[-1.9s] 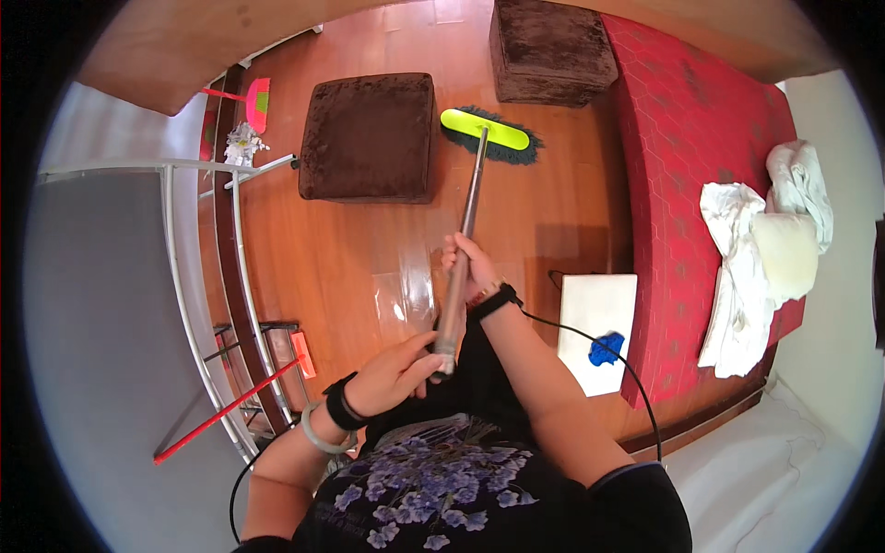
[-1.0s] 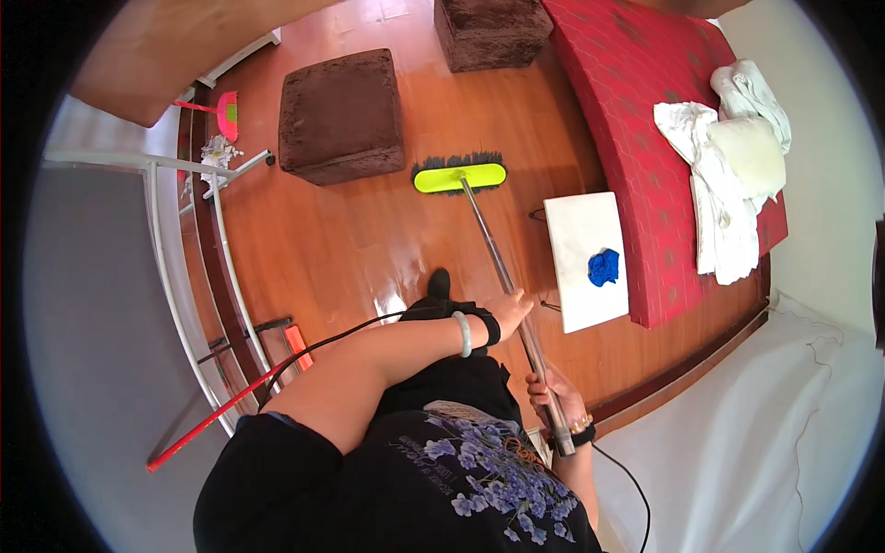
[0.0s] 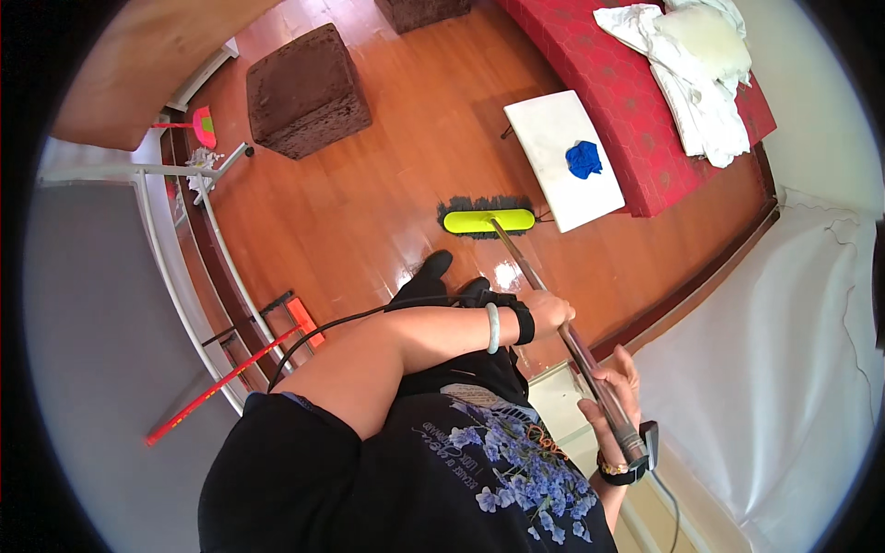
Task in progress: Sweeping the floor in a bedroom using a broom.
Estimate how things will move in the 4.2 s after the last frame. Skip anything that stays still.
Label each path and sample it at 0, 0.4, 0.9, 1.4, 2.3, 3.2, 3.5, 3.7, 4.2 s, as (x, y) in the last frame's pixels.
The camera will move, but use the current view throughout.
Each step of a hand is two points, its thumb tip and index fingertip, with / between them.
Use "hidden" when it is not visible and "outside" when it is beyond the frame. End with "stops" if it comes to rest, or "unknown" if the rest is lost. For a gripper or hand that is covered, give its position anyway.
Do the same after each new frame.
lime-green broom with metal handle: (532, 279) (514, 242) (514, 226) (526, 274) (504, 296) (656, 357) (650, 316) (627, 282) (634, 249)
left hand: (561, 321)/(557, 321) (545, 294)/(539, 291) (524, 274)/(523, 275) (538, 328)/(535, 324) (522, 319)/(520, 318) (633, 402)/(633, 402) (619, 362)/(617, 360) (592, 332)/(597, 326) (603, 273)/(614, 262)
right hand: (582, 394)/(596, 373) (550, 391)/(575, 389) (522, 367)/(537, 369) (552, 426)/(569, 424) (575, 409)/(589, 406) (657, 466)/(676, 475) (632, 379)/(657, 389) (595, 316)/(613, 316) (581, 296)/(582, 294)

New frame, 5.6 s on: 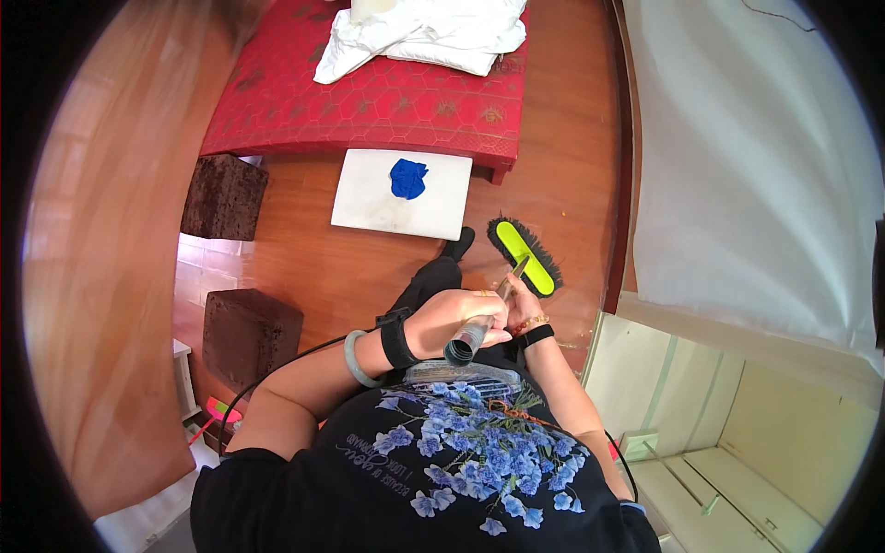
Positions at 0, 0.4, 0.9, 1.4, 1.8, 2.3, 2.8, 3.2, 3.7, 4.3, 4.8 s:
lime-green broom with metal handle: (506, 288) (510, 290) (530, 294) (561, 295) (581, 287) (573, 289) (529, 290) (476, 263) (452, 276) (467, 255) (492, 272)
left hand: (498, 339)/(493, 327) (502, 342)/(497, 331) (530, 342)/(527, 332) (574, 334)/(571, 326) (598, 308)/(595, 307) (587, 320)/(587, 311) (488, 341)/(489, 338) (444, 369)/(439, 349) (432, 407)/(425, 397) (458, 358)/(447, 340) (469, 393)/(463, 371)
right hand: (511, 272)/(503, 280) (512, 275)/(506, 283) (528, 278)/(520, 285) (553, 277)/(544, 284) (570, 273)/(566, 279) (560, 277)/(553, 280) (503, 290)/(503, 292) (452, 277)/(453, 280) (426, 321)/(428, 326) (448, 285)/(449, 288) (461, 319)/(462, 317)

